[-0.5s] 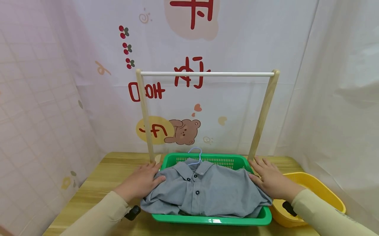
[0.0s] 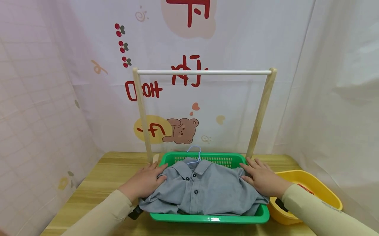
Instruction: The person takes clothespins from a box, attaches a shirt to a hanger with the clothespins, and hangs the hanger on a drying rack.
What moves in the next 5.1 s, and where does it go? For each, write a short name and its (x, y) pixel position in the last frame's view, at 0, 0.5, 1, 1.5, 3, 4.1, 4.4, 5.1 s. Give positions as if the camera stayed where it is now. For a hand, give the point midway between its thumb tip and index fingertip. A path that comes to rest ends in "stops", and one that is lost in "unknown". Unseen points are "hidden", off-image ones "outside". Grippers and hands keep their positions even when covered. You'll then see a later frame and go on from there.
gray button-up shirt: (204, 189) (203, 189) (204, 188) (205, 186) (205, 177) (205, 176) (205, 176) (206, 179)
light blue hanger: (198, 158) (199, 158) (200, 156) (203, 148) (207, 129) (208, 129) (209, 131) (211, 136)
left hand: (167, 173) (167, 174) (167, 174) (166, 170) (172, 148) (164, 143) (163, 144) (164, 147)
right hand: (241, 173) (241, 177) (243, 177) (248, 173) (249, 152) (254, 151) (259, 154) (262, 160)

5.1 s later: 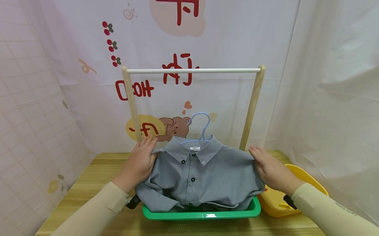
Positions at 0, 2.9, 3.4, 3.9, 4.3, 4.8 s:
yellow clothespin: hidden hidden (268, 156) (242, 147) (213, 154) (177, 152)

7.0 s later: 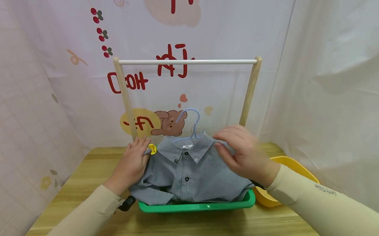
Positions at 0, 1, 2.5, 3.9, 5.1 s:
yellow clothespin: hidden hidden hidden (244, 138) (230, 144)
right hand: (214, 142) (288, 176) unknown

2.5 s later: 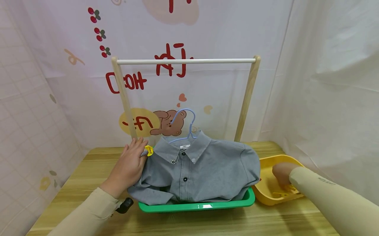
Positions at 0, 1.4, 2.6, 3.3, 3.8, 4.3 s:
yellow clothespin: hidden (244, 137) (230, 144) (229, 144) (229, 142) (228, 140)

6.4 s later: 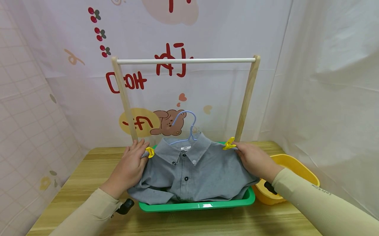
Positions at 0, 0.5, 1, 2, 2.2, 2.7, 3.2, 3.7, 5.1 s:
light blue hanger: (191, 132) (191, 131) (192, 133) (193, 133) (193, 133) (196, 131) (199, 129) (202, 129) (206, 128)
yellow clothespin: (150, 152) (150, 152) (150, 153) (152, 154) (152, 153) (155, 151) (159, 149) (162, 147) (165, 146)
yellow clothespin: (229, 144) (230, 143) (230, 144) (231, 144) (231, 144) (234, 144) (237, 143) (239, 143) (241, 144)
right hand: (235, 150) (235, 149) (234, 150) (234, 151) (235, 153) (238, 152) (241, 150) (243, 150) (246, 153)

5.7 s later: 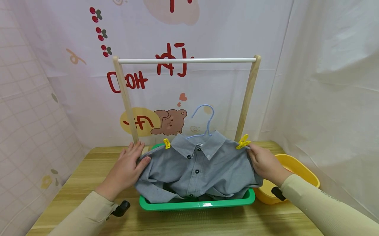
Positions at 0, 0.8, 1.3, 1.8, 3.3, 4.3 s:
gray button-up shirt: (201, 168) (209, 164) (218, 163) (219, 166) (216, 172) (212, 171)
light blue hanger: (208, 127) (227, 119) (241, 120) (245, 122) stops
yellow clothespin: (167, 144) (185, 131) (200, 131) (208, 133) (210, 135) (212, 131)
yellow clothespin: (243, 142) (260, 138) (273, 140) (279, 141) (281, 140) (282, 139)
green plastic basket: (197, 177) (197, 177) (197, 176) (193, 178) (175, 183) (152, 185)
left hand: (147, 152) (150, 160) (153, 170) (149, 173) (129, 175) (104, 178)
right hand: (247, 151) (263, 147) (276, 151) (282, 152) (285, 151) (286, 150)

